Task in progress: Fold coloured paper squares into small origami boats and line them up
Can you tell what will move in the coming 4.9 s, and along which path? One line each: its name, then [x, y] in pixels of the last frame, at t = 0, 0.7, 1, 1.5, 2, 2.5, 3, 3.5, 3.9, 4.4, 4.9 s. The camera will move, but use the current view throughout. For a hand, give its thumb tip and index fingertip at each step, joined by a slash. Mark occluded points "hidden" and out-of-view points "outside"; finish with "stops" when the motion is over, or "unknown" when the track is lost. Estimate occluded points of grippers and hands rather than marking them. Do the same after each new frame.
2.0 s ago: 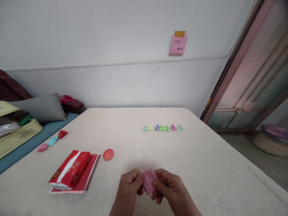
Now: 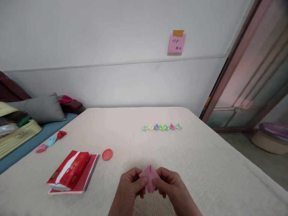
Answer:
left hand: [148, 175]/[148, 179] [149, 181]/[151, 187] [147, 180]/[146, 184] [142, 174]/[147, 177] [148, 175]/[148, 176] [149, 180]/[150, 181] [147, 178]/[149, 183] [145, 177]/[149, 181] [144, 175]/[148, 182] [143, 176]/[145, 186] [148, 175]/[148, 182]
right hand: [153, 179]/[155, 185] [155, 181]/[153, 185] [155, 182]/[153, 188] [157, 182]/[152, 186] [156, 181]/[148, 185] [153, 180]/[151, 180] [151, 182]/[151, 187] [151, 181]/[150, 186] [150, 181]/[149, 185] [147, 182]/[147, 188] [148, 178]/[150, 186]

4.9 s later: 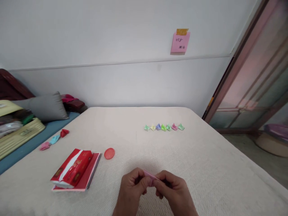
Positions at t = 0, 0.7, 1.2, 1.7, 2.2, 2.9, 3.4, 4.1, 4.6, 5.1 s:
pink folded origami paper: [151, 178] [147, 182] [151, 175] [152, 177] [156, 180] [152, 179] [152, 182] [154, 181] [153, 178] [154, 180]
left hand: [151, 175]/[151, 182] [144, 168]/[145, 184] [153, 178]/[156, 178] [154, 180]/[157, 184] [151, 176]/[152, 191] [149, 174]/[150, 181] [153, 179]/[150, 187] [154, 178]/[152, 180] [152, 179]/[151, 174] [155, 180]/[154, 182]
right hand: [151, 178]/[153, 186] [152, 176]/[156, 189] [159, 177]/[156, 175] [158, 177]/[158, 184] [157, 177]/[160, 186] [155, 176]/[157, 182] [152, 178]/[155, 188] [153, 175]/[155, 183] [155, 179]/[157, 176] [153, 182]/[156, 181]

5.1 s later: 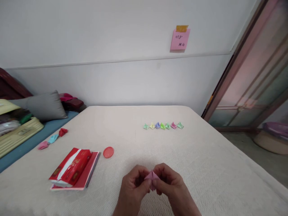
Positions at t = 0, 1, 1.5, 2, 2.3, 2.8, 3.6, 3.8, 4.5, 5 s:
pink folded origami paper: [152, 179] [153, 179] [152, 177] [151, 177] [151, 176] [151, 178] [153, 178] [145, 171] [149, 180] [150, 183]
left hand: [154, 178]/[152, 181] [152, 183]/[159, 189] [152, 178]/[147, 171] [149, 174]/[146, 166] [151, 176]/[145, 166] [150, 175]/[145, 165] [150, 179]/[156, 177] [149, 171]/[149, 174] [150, 177]/[148, 177] [148, 179]/[149, 179]
right hand: [152, 180]/[155, 179] [160, 183]/[157, 186] [153, 179]/[158, 177] [153, 176]/[158, 177] [153, 176]/[159, 177] [153, 177]/[160, 179] [157, 170]/[163, 174] [157, 173]/[158, 172] [151, 178]/[150, 183] [151, 182]/[151, 181]

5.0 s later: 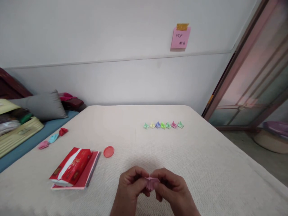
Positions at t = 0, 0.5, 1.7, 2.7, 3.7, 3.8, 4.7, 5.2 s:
pink folded origami paper: [151, 182] [150, 187] [151, 181] [152, 180] [149, 174] [151, 174] [152, 172] [151, 172]
left hand: [149, 179]/[149, 178] [149, 181]/[149, 184] [151, 178]/[152, 179] [152, 180]/[151, 185] [151, 177]/[152, 181] [150, 178]/[151, 182] [149, 173]/[148, 168] [147, 170]/[146, 168]
right hand: [152, 181]/[151, 181] [153, 185]/[151, 191] [154, 179]/[151, 184] [152, 181]/[153, 190] [155, 173]/[155, 177] [155, 175]/[153, 175] [156, 173]/[157, 168] [155, 173]/[155, 174]

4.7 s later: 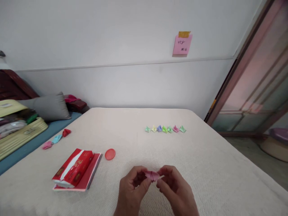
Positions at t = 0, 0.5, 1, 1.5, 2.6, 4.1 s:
left hand: [150, 177]/[149, 172] [149, 174]/[147, 172] [144, 170]/[145, 169] [150, 178]/[150, 171] [149, 177]/[147, 170] [147, 178]/[147, 171]
right hand: [157, 177]/[158, 172] [157, 177]/[156, 178] [166, 172]/[164, 170] [162, 178]/[160, 172] [158, 178]/[155, 173] [155, 175]/[154, 176]

